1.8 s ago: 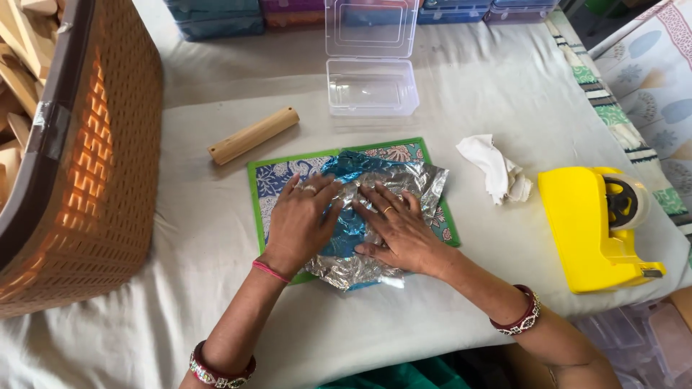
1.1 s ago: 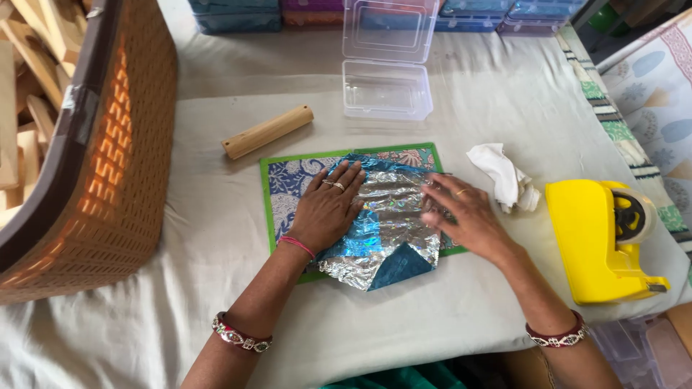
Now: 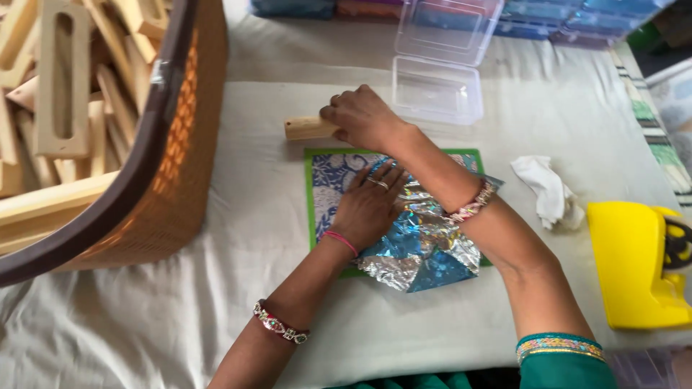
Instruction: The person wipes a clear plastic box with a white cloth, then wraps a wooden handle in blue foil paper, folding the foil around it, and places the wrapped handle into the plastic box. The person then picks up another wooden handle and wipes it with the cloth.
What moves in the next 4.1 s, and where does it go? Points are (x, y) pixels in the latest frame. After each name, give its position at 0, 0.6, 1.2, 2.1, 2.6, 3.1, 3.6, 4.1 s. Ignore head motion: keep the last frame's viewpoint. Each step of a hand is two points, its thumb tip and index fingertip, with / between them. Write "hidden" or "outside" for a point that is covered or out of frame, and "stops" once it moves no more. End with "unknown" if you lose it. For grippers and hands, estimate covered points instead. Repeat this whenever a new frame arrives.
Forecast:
blue and silver foil sheet: (419, 232) (421, 235) (420, 237) (420, 229) (421, 234) (428, 236) (435, 227) (434, 224)
wooden handle: (324, 126) (440, 183) (432, 184) (436, 186) (438, 191) (434, 201) hidden hidden
left hand: (401, 204)/(404, 172) (407, 210)/(403, 171) (382, 174)/(383, 152) (410, 177)/(402, 143) (410, 184)/(411, 153) (408, 199)/(414, 177) (423, 191)/(405, 190) (417, 199)/(408, 177)
right hand: (339, 136)/(331, 118) (443, 200)/(447, 172) (437, 200)/(440, 175) (486, 183)/(493, 154) (481, 203)/(481, 194) (468, 212)/(482, 196) (464, 207)/(475, 190) (467, 209)/(474, 187)

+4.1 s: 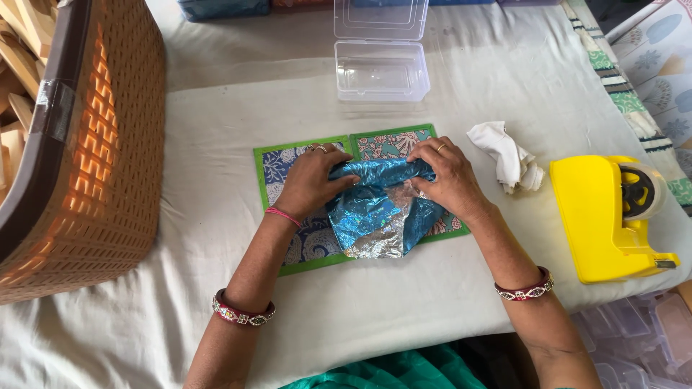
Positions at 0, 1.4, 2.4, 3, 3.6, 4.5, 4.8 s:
left hand: (358, 181)/(349, 159) (353, 188)/(348, 156) (359, 184)/(348, 170) (358, 186)/(348, 171) (355, 195)/(351, 174) (327, 182)/(326, 163) (303, 186)/(305, 185)
right hand: (413, 184)/(414, 161) (409, 179)/(409, 160) (431, 220)/(421, 188) (418, 202)/(408, 191) (426, 211)/(442, 210) (405, 204)/(400, 178) (404, 199)/(403, 174)

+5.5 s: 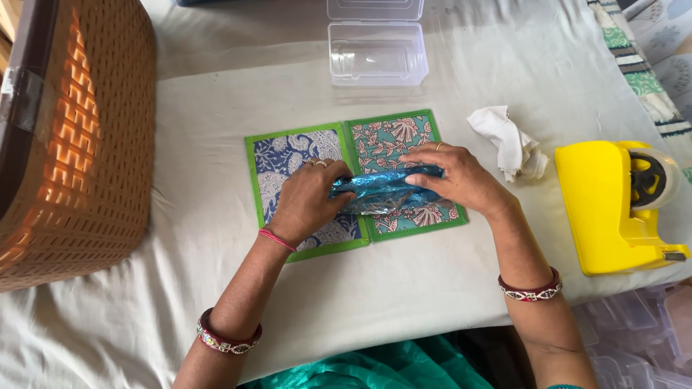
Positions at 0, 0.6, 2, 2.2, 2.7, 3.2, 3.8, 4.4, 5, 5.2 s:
blue and silver foil sheet: (387, 188) (376, 181) (373, 191) (377, 190) (382, 185) (359, 173) (373, 168) (366, 169) (380, 162) (376, 156)
left hand: (353, 196)/(347, 180) (351, 189)/(338, 168) (312, 195)/(317, 180) (317, 186)/(318, 164) (332, 202)/(333, 177) (332, 191)/(325, 169) (331, 191)/(325, 167) (315, 179)/(311, 172) (331, 187)/(327, 183) (323, 173)/(323, 166)
right hand: (408, 184)/(403, 164) (399, 193)/(398, 167) (414, 207)/(408, 180) (412, 204)/(405, 176) (440, 174)/(435, 152) (382, 168)/(385, 136) (420, 157)/(430, 133) (410, 172)/(403, 145) (413, 166)/(417, 140) (411, 162)/(418, 135)

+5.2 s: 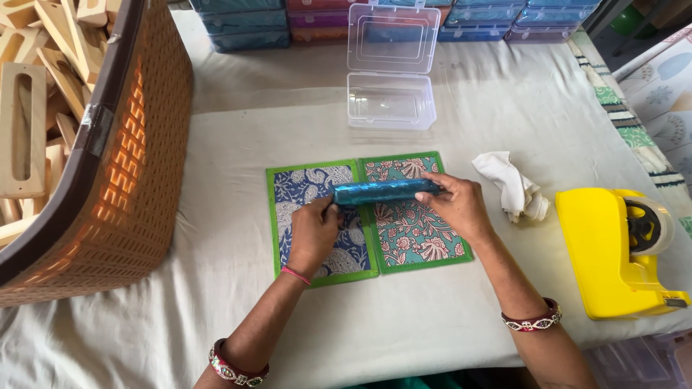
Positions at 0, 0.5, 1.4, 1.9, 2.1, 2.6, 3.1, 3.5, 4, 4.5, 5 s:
blue and silver foil sheet: (385, 192) (378, 191) (374, 187) (397, 96) (392, 78) (389, 85) stops
left hand: (335, 206)/(335, 200) (324, 196)/(325, 210) (323, 192)/(325, 190) (350, 101)/(347, 95) (349, 79)/(346, 75) (352, 86)/(350, 84) (352, 94)/(348, 90) (352, 88)/(347, 93) (344, 94)/(349, 93) (356, 91)/(350, 81) (361, 93)/(355, 78)
right hand: (418, 199)/(425, 174) (417, 193)/(417, 174) (411, 195)/(421, 178) (445, 97)/(446, 84) (435, 77)/(436, 70) (426, 87)/(432, 79) (424, 90)/(431, 84) (425, 90)/(431, 84) (418, 89)/(421, 89) (425, 88)/(429, 76) (423, 99)/(424, 91)

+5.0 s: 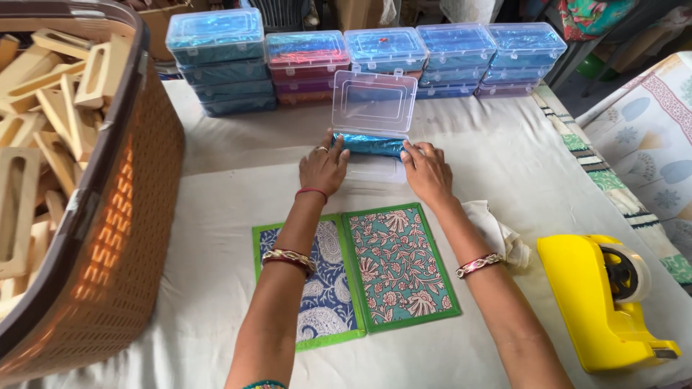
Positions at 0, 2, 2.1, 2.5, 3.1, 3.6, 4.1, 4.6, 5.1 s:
left hand: (346, 152)/(341, 137) outside outside outside outside outside outside outside outside

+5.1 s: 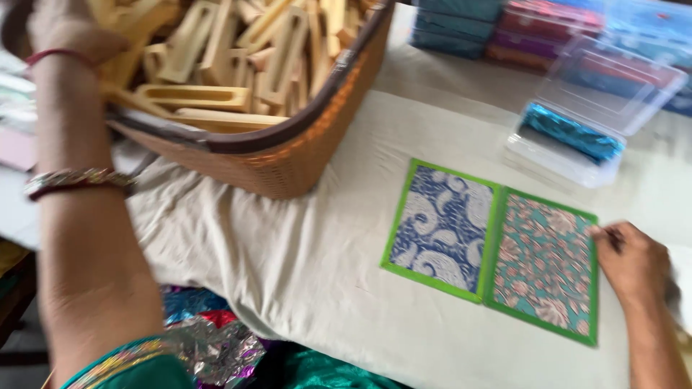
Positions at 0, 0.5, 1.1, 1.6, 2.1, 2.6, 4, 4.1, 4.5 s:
slotted wooden handle: hidden hidden (513, 186) (447, 201) (455, 208) (462, 211) (493, 222) (491, 228) (490, 220)
slotted wooden handle: hidden hidden (523, 229) (518, 224) (492, 222) (687, 265) stops
white cloth: hidden outside outside (677, 275) (522, 236) (612, 239) (508, 245) (537, 224) (487, 255)
left hand: (140, 60)/(109, 18) (348, 123)/(383, 103) (510, 206)/(511, 182) (447, 180)/(467, 187) (453, 190)/(468, 203) (459, 194)/(471, 206) (495, 206)/(507, 215) (498, 211)/(506, 221) (492, 204)/(502, 210)
right hand: (595, 231)/(604, 236) (596, 224)/(604, 231) (651, 224)/(656, 229) (647, 261)/(669, 240) (508, 251)/(511, 219) (596, 221)/(631, 210) (507, 257)/(496, 234) (531, 245)/(520, 219) (494, 266)/(479, 243)

